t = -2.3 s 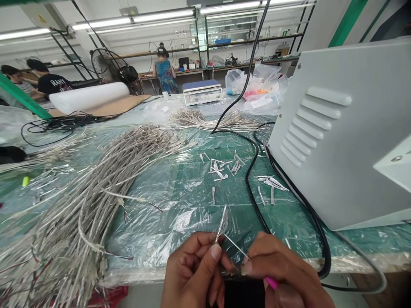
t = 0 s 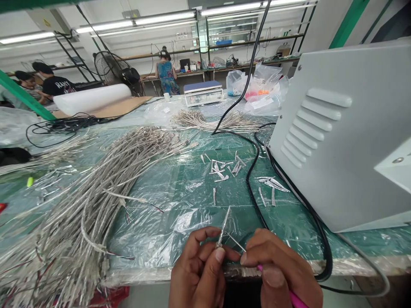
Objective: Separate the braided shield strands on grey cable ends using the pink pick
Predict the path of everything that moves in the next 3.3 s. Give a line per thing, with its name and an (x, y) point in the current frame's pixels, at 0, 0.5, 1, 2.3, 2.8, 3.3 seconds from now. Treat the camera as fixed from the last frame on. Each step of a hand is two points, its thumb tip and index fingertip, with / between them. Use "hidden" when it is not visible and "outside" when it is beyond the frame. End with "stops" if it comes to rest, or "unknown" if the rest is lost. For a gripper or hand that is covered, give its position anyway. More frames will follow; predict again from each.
pink pick tool: (275, 280) (269, 243) (261, 229) hidden hidden (257, 253)
grey cable with braided end: (221, 237) (208, 232) (223, 240) (232, 246) (226, 239) (220, 233)
left hand: (225, 243)/(221, 234) (204, 239)/(211, 230) (218, 246)/(226, 243) (230, 255)/(220, 249) unknown
right hand: (266, 265)/(245, 274) (249, 224)/(241, 208) (229, 234)/(240, 224) unknown

